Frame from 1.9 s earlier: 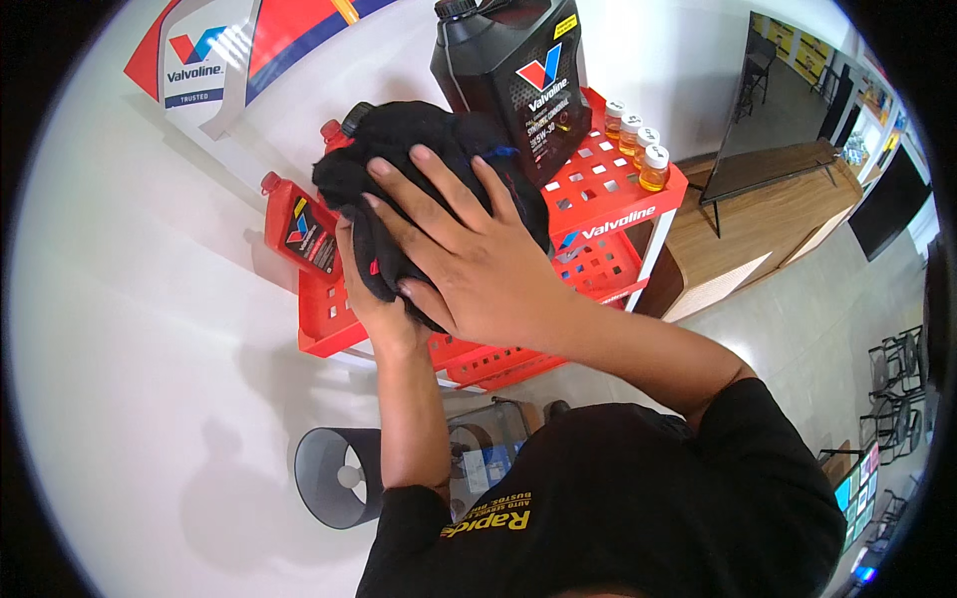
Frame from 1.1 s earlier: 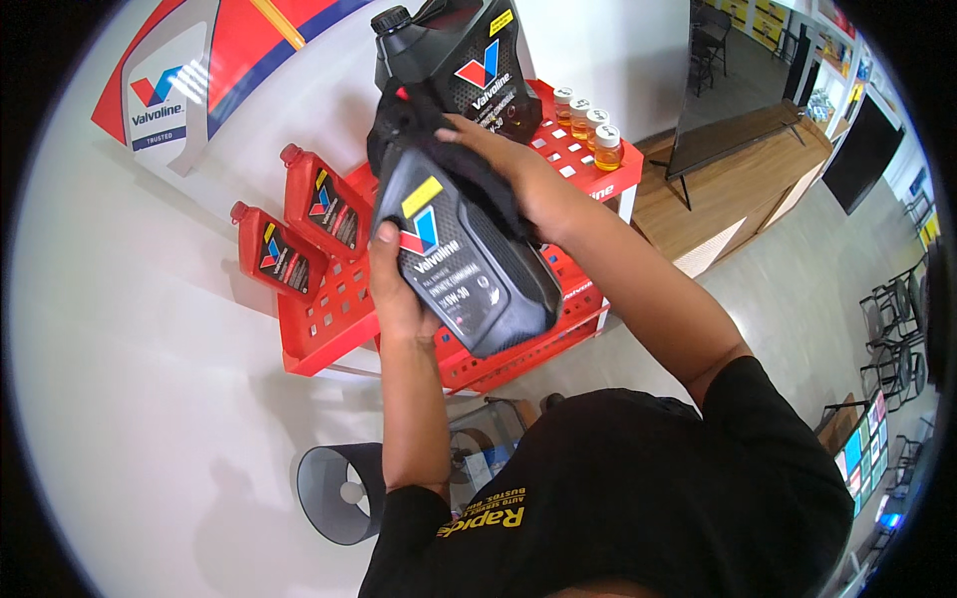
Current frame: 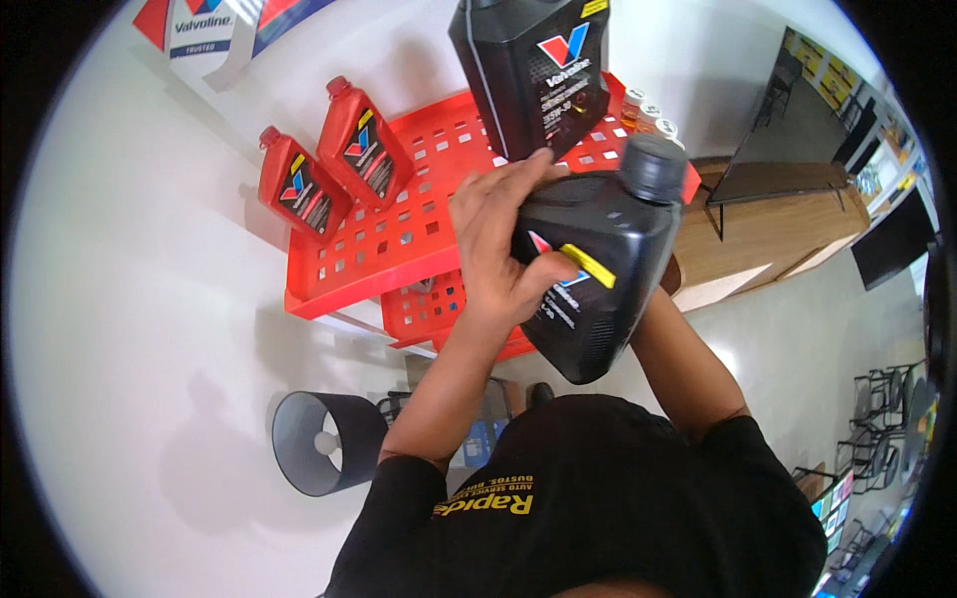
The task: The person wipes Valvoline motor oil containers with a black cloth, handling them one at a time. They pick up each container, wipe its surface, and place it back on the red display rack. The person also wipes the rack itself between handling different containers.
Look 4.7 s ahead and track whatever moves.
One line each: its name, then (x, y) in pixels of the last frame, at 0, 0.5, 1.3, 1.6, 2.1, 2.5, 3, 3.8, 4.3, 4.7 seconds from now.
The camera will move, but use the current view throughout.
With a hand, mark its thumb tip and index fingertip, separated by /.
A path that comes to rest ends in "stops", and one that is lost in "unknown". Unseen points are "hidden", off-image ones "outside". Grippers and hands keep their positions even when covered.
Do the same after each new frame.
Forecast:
black cloth: (579, 206) (579, 265) (455, 172) (462, 142) (455, 140) (467, 201) (533, 205) (675, 280) (707, 311) (708, 295)
small black Valvoline oil bottle: (595, 262) (406, 177) (302, 277) (305, 274) (284, 256) (319, 158) (426, 121) (529, 114) stops
large black Valvoline oil jug: (535, 67) (535, 67) (535, 67) (535, 67) (535, 67) (535, 67) (535, 67) (535, 67) (547, 49) (555, 40)
left hand: (587, 262)/(544, 162) (414, 172)/(344, 143) (285, 278)/(254, 283) (289, 279)/(256, 283) (259, 278)/(239, 259) (347, 156)/(296, 134) (432, 106)/(383, 87) (473, 62)/(395, 37) (523, 40)/(425, 13) (518, 20)/outside
right hand: (559, 209)/(531, 192) (589, 214)/(555, 215) (450, 182)/(456, 150) (447, 150)/(445, 129) (455, 152)/(460, 137) (488, 216)/(479, 201) (557, 210)/(549, 186) (684, 284)/(674, 256) (716, 315)/(707, 287) (720, 294)/(712, 267)

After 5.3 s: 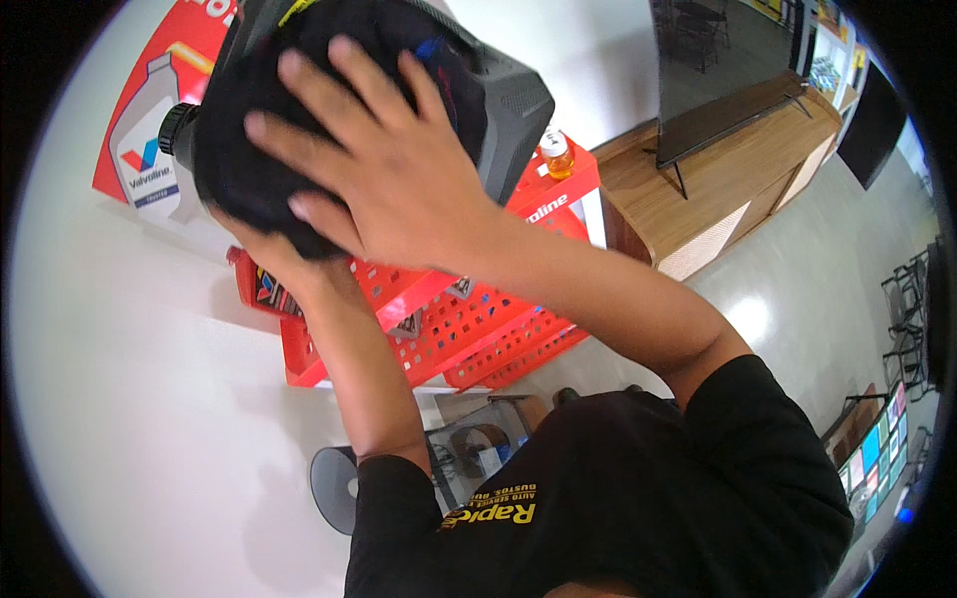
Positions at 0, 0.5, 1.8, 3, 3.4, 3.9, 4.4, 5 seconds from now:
black cloth: (336, 120) (512, 71) (592, 146) (743, 127) (765, 64) (765, 295) (728, 405) (820, 281)
large black Valvoline oil jug: (374, 90) (328, 151) (413, 221) (601, 231) (654, 247) (662, 229) (701, 286) (714, 216)
left hand: (212, 171)/(218, 139) (192, 232)/(213, 183) (273, 249)/(303, 197) (471, 155)/(496, 134) (498, 129)/(516, 109) (514, 113)/(535, 100) (541, 150)/(584, 146) (648, 155)/(595, 66)
right hand: (314, 205)/(264, 139) (498, 26)/(475, 9) (579, 125)/(568, 84) (743, 137)/(753, 96) (837, 115)/(794, 80) (762, 196)/(728, 165) (768, 341)/(749, 315) (812, 257)/(820, 234)

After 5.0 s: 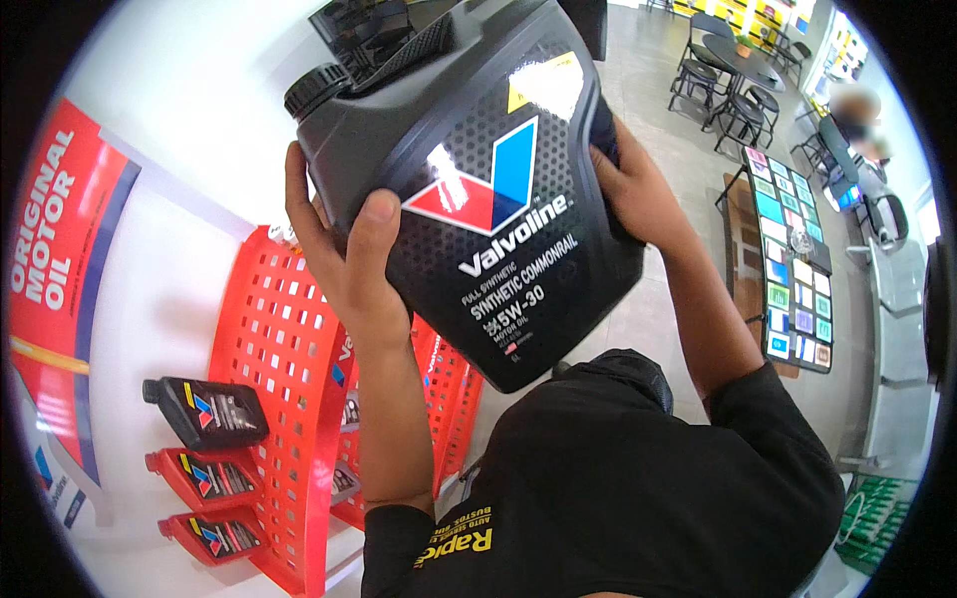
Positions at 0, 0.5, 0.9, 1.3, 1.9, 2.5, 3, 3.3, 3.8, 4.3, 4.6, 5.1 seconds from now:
black cloth: (606, 149) (606, 205) (632, 227) (642, 252) (653, 280) (657, 132) (587, 184) (551, 192) (377, 195) (425, 336) (346, 302) (237, 251)
large black Valvoline oil jug: (478, 187) (456, 143) (512, 94) (603, 211) (552, 192) (540, 156) (276, 240) (151, 306) (226, 320) (292, 391) (295, 404) (144, 327)
left hand: (380, 187)/(304, 151) (449, 141)/(301, 138) (500, 183)/(336, 134) (469, 157)/(475, 103) (458, 152)/(461, 151) (461, 158)/(406, 156) (89, 358)/(118, 302) (77, 412)/(90, 399) (136, 362)/(147, 339) (239, 384)/(246, 355) (243, 411)/(248, 378) (226, 516)/(215, 462)
right hand: (582, 140)/(576, 119) (615, 162)/(564, 152) (641, 175)/(591, 162) (647, 213)/(603, 218) (657, 235)/(614, 252) (621, 166)/(662, 113) (596, 184)/(594, 183) (557, 191)/(552, 188) (383, 170)/(375, 180) (343, 319)/(323, 304) (334, 341)/(307, 314) (153, 239)/(147, 202)

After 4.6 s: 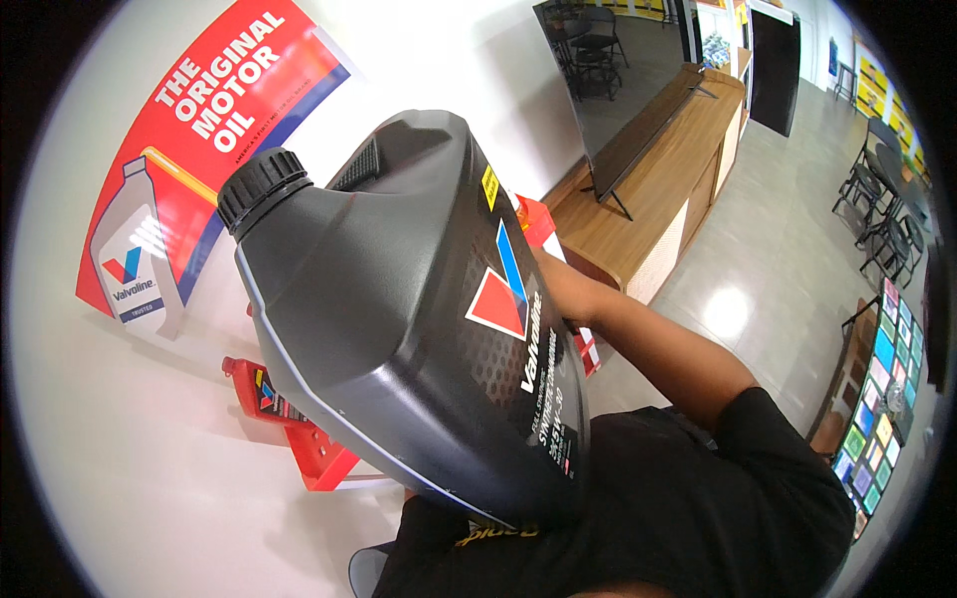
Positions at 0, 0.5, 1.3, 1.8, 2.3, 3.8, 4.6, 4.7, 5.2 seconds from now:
black cloth: (514, 255) (435, 176) (437, 154) (432, 162) (433, 163) (431, 226) (458, 270) (442, 300) (460, 297)
large black Valvoline oil jug: (419, 321) (315, 200) (383, 178) (384, 190) (386, 191) (375, 200) stops
left hand: (370, 305)/(386, 283) (304, 377)/(320, 332) (350, 447)/(370, 404) (371, 437)/(389, 390) (380, 432)/(397, 387) (371, 436)/(392, 389) (360, 445)/(380, 405) (363, 438)/(385, 400) (368, 423)/(390, 385)
right hand: (492, 281)/(475, 251) (364, 134)/(364, 104) (390, 127)/(388, 115) (385, 142)/(383, 132) (389, 142)/(386, 132) (458, 243)/(443, 219) (462, 300)/(472, 282) (452, 337)/(454, 312) (477, 320)/(458, 309)

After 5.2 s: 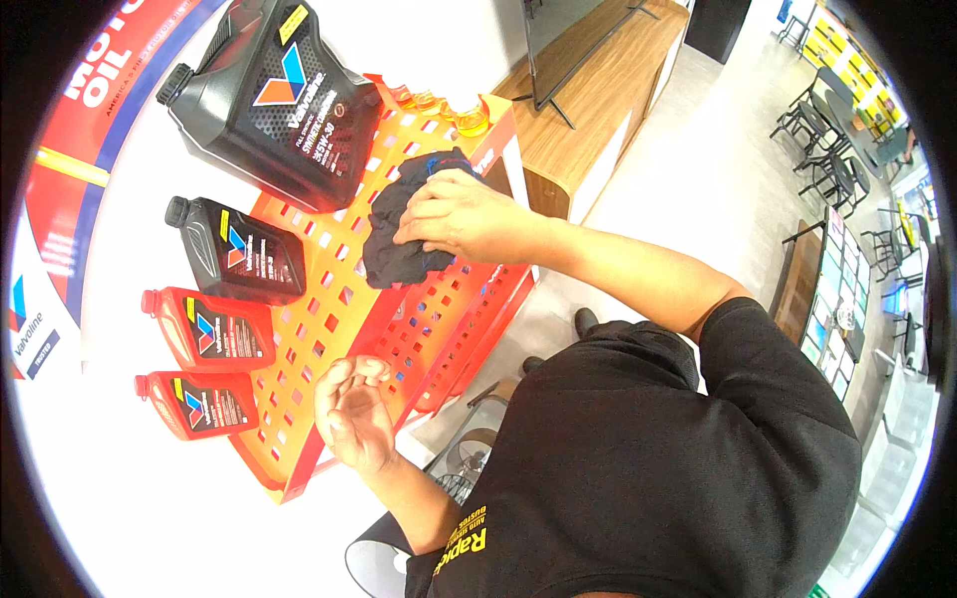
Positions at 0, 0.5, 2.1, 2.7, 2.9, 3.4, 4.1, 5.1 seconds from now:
black cloth: (404, 224) (445, 202) (521, 234) (528, 220) (517, 211) (514, 219) (518, 191) (473, 113)
left hand: (326, 425)/(339, 363) (325, 395)/(340, 339) (522, 292)/(522, 282) (529, 241)/(527, 239) (515, 233)/(514, 234) (516, 233)/(515, 232) (490, 243)/(498, 239) (508, 231)/(487, 228)
right hand: (430, 251)/(404, 240) (463, 231)/(449, 230) (515, 223)/(515, 197) (518, 212)/(518, 204) (502, 201)/(492, 183) (503, 207)/(491, 187) (502, 176)/(511, 157) (477, 113)/(454, 102)

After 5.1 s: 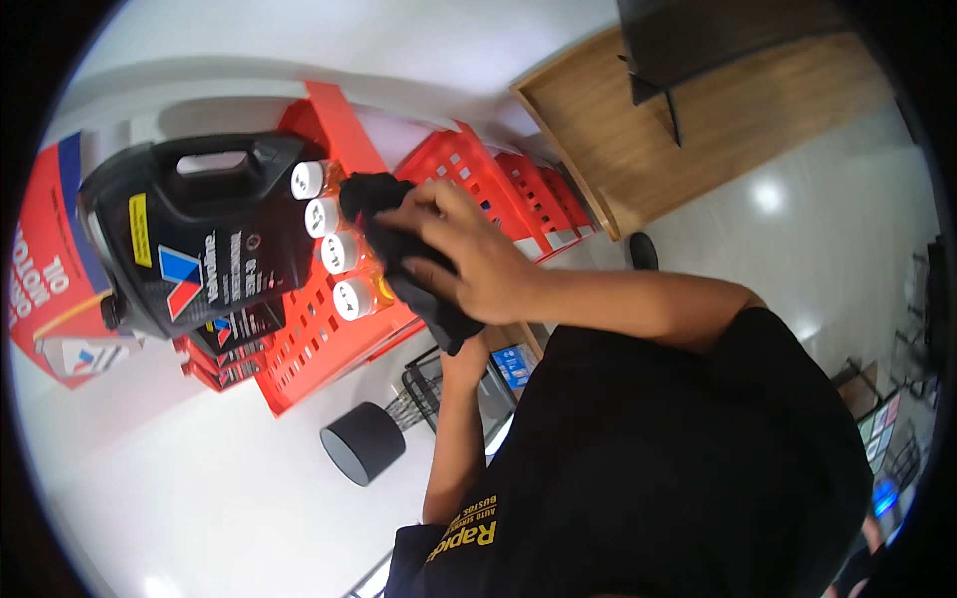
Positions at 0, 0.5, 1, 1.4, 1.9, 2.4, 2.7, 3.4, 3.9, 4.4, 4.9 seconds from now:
black cloth: (407, 257) (352, 140) (361, 158) (393, 203) (364, 150) (480, 256) (477, 252) (473, 243) (511, 232) (533, 247) (513, 253)
left hand: (482, 304)/(469, 283) (496, 301)/(475, 275) (499, 307)/(475, 274) (503, 311)/(483, 280) (499, 310)/(472, 271) (494, 321)/(472, 274) (488, 329)/(473, 281) (473, 316)/(472, 276) (466, 343)/(461, 276) (463, 337)/(461, 274) (455, 326)/(460, 269)
right hand: (408, 266)/(390, 222) (356, 147)/(339, 108) (363, 159)/(348, 123) (397, 210)/(374, 163) (366, 159)/(349, 120) (499, 298)/(470, 252) (496, 306)/(473, 252) (487, 285)/(479, 236) (514, 269)/(514, 237) (537, 248)/(538, 232) (517, 251)/(514, 229)

